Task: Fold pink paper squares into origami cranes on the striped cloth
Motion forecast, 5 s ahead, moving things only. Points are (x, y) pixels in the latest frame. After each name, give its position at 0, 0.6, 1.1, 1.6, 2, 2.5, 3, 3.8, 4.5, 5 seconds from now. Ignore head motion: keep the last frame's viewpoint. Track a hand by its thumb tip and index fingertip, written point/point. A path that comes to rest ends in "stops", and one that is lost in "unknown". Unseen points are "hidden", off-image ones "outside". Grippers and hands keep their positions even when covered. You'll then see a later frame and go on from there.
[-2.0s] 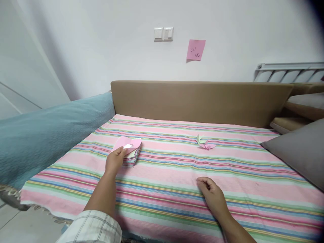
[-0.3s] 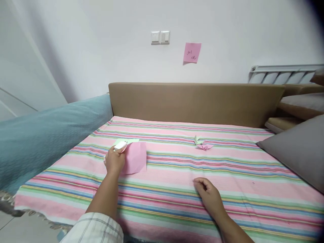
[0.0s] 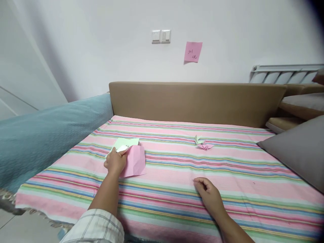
pink paper square: (134, 161) (167, 162) (183, 188) (183, 186) (182, 179) stops
left hand: (126, 153)/(126, 151) (163, 181)/(172, 171) (181, 207)/(190, 196) (166, 192)/(168, 185) (165, 186)/(166, 188) (166, 182)/(163, 186) (165, 185)/(162, 187) (191, 225)/(194, 202) (191, 228)/(194, 201) (189, 228)/(193, 201)
right hand: (196, 182)/(194, 182) (195, 184)/(193, 177) (201, 194)/(192, 190) (202, 191)/(196, 189) (201, 191)/(198, 191) (201, 185)/(202, 192) (199, 186)/(205, 195) (200, 187)/(204, 191) (198, 196)/(192, 195) (207, 195)/(201, 194)

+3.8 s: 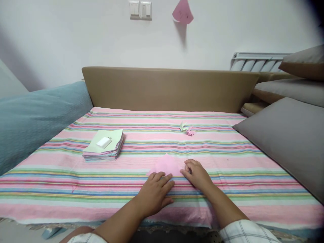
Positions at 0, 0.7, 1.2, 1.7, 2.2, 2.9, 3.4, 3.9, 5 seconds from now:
left hand: (173, 204)/(176, 184) (173, 206)/(176, 183) (172, 207)/(175, 183) (155, 192)/(155, 185) (150, 184)/(145, 187) (151, 181)/(146, 184) (151, 180)/(146, 184) (150, 178)/(146, 183) (167, 187)/(168, 175)
right hand: (182, 170)/(186, 173) (180, 179)/(175, 178) (188, 176)/(183, 176) (189, 176)/(184, 177) (190, 175)/(185, 176) (179, 178)/(174, 174) (175, 180)/(169, 176) (187, 177)/(183, 177) (185, 173)/(191, 179)

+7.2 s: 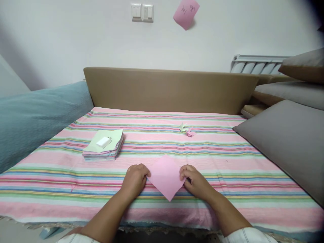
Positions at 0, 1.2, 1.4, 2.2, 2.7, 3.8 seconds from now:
pink paper square: (167, 176) (168, 174) (169, 174) (166, 173) (166, 171) (165, 164)
left hand: (142, 176)/(150, 177) (170, 203)/(175, 198) (167, 197)/(171, 196) (148, 172)/(155, 172) stops
right hand: (188, 181)/(181, 182) (182, 172)/(179, 169) (182, 172)/(180, 169) (183, 178)/(177, 174) (184, 178)/(174, 170) (183, 171)/(177, 169)

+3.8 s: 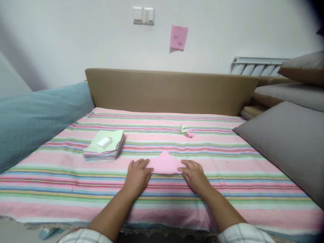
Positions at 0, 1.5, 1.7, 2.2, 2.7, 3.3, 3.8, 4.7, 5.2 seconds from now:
left hand: (151, 172)/(155, 171) (150, 170)/(151, 167) (155, 172)/(159, 172) (168, 190)/(168, 173) (168, 189)/(168, 173) (168, 189)/(167, 173) (168, 189)/(167, 173) (147, 179)/(147, 179) (164, 191)/(163, 184)
right hand: (183, 172)/(177, 170) (183, 169)/(185, 173) (184, 169)/(183, 168) (181, 176)/(173, 174) (177, 179)/(168, 174) (191, 176)/(184, 176) (180, 179)/(171, 174) stops

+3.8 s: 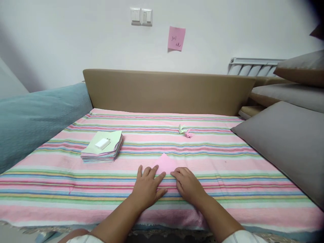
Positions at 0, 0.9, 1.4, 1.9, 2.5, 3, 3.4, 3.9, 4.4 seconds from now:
left hand: (167, 190)/(167, 174) (146, 180)/(146, 180) (163, 192)/(162, 184) (169, 199)/(169, 185) (168, 200)/(168, 188) (163, 200)/(164, 188) (154, 188)/(149, 187) (149, 174)/(149, 167) (149, 174)/(150, 168)
right hand: (179, 180)/(171, 175) (179, 180)/(169, 176) (179, 179)/(170, 175) (174, 184)/(163, 177) (183, 175)/(177, 173) (184, 172)/(180, 172) (183, 172)/(180, 172) (180, 172)/(180, 165) (179, 174)/(180, 166)

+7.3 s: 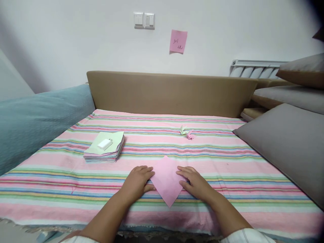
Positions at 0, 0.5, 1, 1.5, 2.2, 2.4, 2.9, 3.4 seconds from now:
pink paper square: (167, 180) (167, 180) (167, 180) (168, 180) (168, 179) (168, 179) (170, 171) (169, 169)
left hand: (156, 189)/(156, 174) (150, 177)/(156, 175) (149, 176)/(155, 174) (151, 177)/(155, 175) (151, 176)/(155, 174) (151, 176)/(155, 174) (151, 171)/(155, 170) (152, 167)/(156, 165)

